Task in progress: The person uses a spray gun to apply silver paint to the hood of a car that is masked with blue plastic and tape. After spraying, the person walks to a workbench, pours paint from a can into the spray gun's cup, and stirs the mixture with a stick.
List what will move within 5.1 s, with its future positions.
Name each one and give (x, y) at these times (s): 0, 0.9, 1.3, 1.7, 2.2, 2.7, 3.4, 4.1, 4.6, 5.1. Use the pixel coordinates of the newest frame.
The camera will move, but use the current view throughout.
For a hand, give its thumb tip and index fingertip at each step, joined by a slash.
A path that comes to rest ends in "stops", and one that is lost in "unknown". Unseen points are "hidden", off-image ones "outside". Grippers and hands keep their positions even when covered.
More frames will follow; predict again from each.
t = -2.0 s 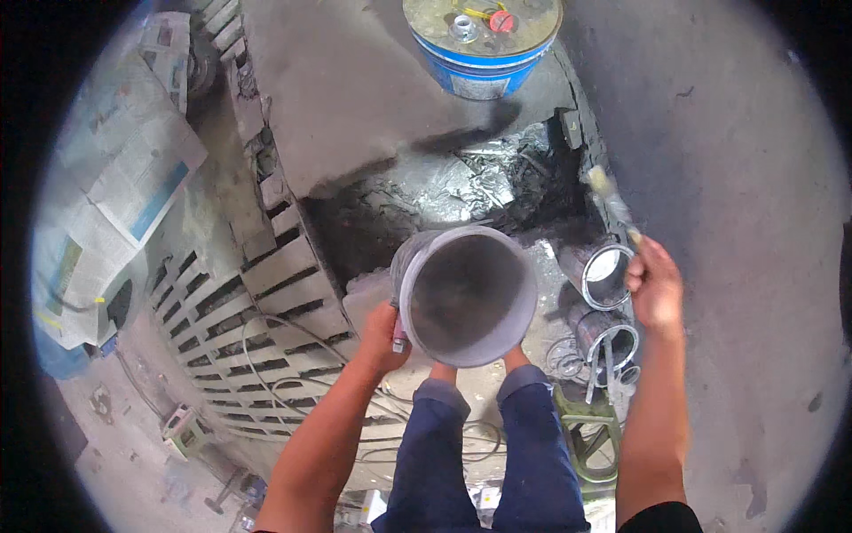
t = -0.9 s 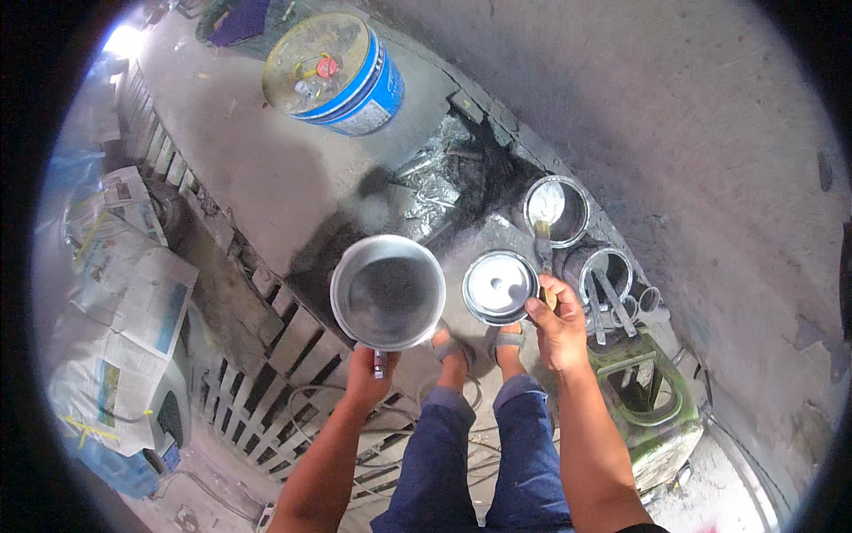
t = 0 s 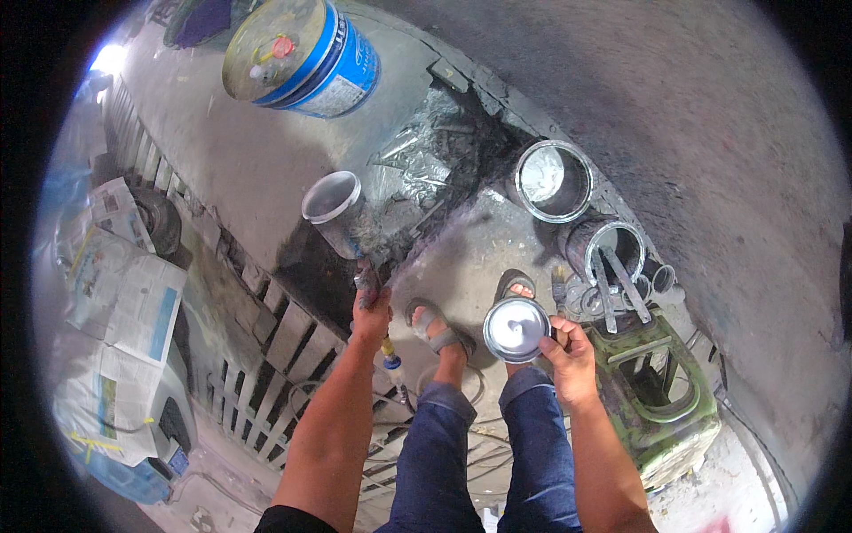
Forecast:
spray gun with paint cup: (351, 247) (436, 295) (500, 274) (573, 263) (586, 277) (562, 302) (347, 255) (443, 295) (483, 293) (489, 299)
round spray cup lid: (516, 329) (517, 344) (522, 367) (530, 398) (540, 401) (541, 407) (494, 416) (635, 500) (655, 469) (655, 469)
small paintbrush: (559, 301) (561, 319) (569, 351) (570, 396) (579, 400) (581, 401) (538, 408) (669, 513) (677, 481) (591, 462)
left hand: (388, 288)/(383, 291) (422, 328)/(419, 314) (456, 332)/(462, 307) (498, 306)/(514, 255) (511, 316)/(531, 267) (495, 343)/(488, 295) (363, 295)/(358, 307) (404, 329)/(410, 304) (448, 320)/(445, 291) (494, 433)/(494, 429)
right hand: (540, 342)/(548, 322) (540, 361)/(547, 343) (540, 389)/(550, 373) (546, 416)/(555, 404) (556, 419)/(565, 406) (557, 422)/(566, 408) (511, 432)/(521, 416) (628, 518)/(650, 516) (649, 492)/(662, 486) (570, 499)/(584, 483)

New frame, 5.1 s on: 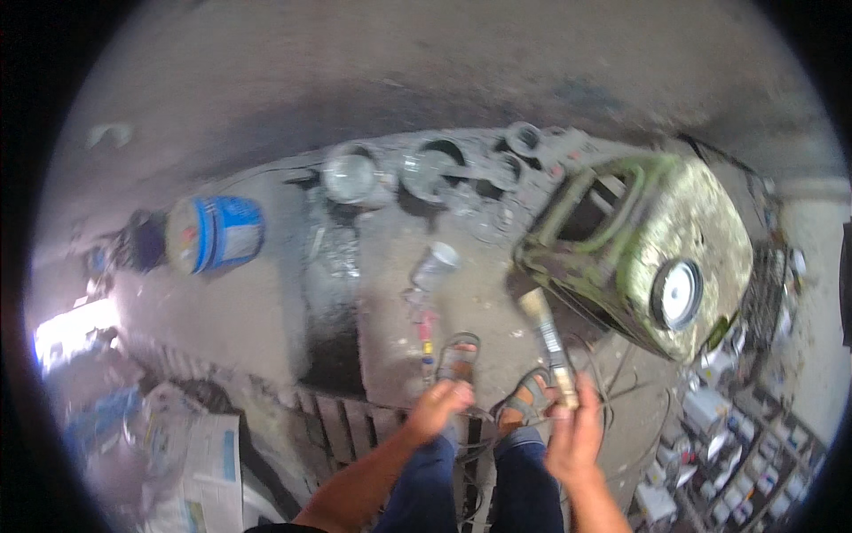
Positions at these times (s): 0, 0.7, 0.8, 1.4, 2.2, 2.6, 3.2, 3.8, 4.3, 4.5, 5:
small paintbrush: (551, 344) (223, 334) (203, 304) hidden hidden hidden hidden hidden hidden hidden hidden
left hand: (458, 388)/(467, 387) (236, 349)/(243, 348) (212, 313)/(218, 312) (201, 343)/(204, 345) (416, 489)/(403, 447) (579, 519)/(594, 488) (680, 489)/(674, 478) (679, 517)/(678, 509) outside outside unknown
right hand: (561, 408)/(576, 377) (452, 442)/(455, 408) (452, 432)/(455, 406) (421, 450)/(431, 436) (513, 523)/(513, 509) outside outside outside outside outside outside

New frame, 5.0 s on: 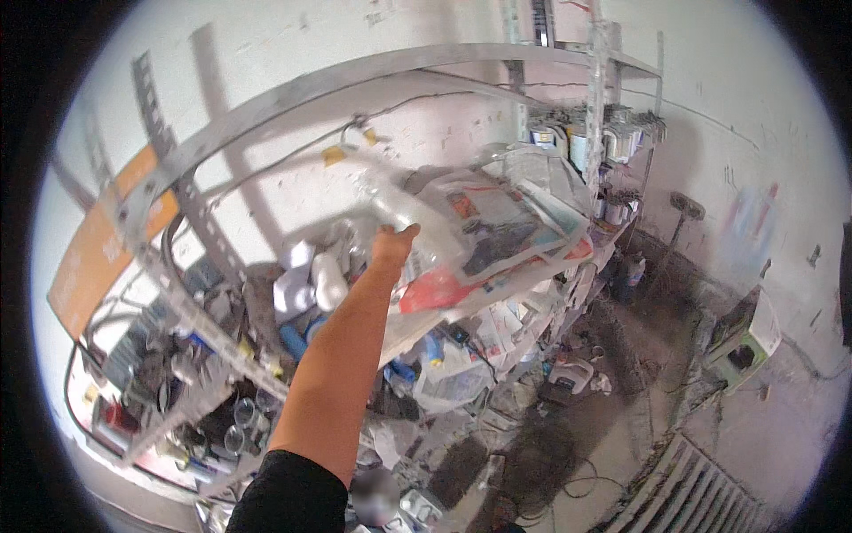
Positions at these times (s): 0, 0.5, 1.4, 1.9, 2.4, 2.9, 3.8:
plastic sleeve of clear cups: (410, 216) (413, 220) (466, 398) (476, 481) (485, 499) (496, 528) (428, 334)
left hand: (414, 226)/(397, 231) (433, 210)/(393, 219) (423, 490)/(413, 423) outside/(443, 477) (506, 495)/(482, 470) (516, 522)/(502, 498) (386, 270)/(416, 283)
right hand: (552, 511)/(556, 509) (568, 487)/(571, 484) (528, 386)/(512, 376) (524, 462)/(505, 452) (519, 489)/(512, 480) (525, 526)/(519, 510) (634, 375)/(631, 371)

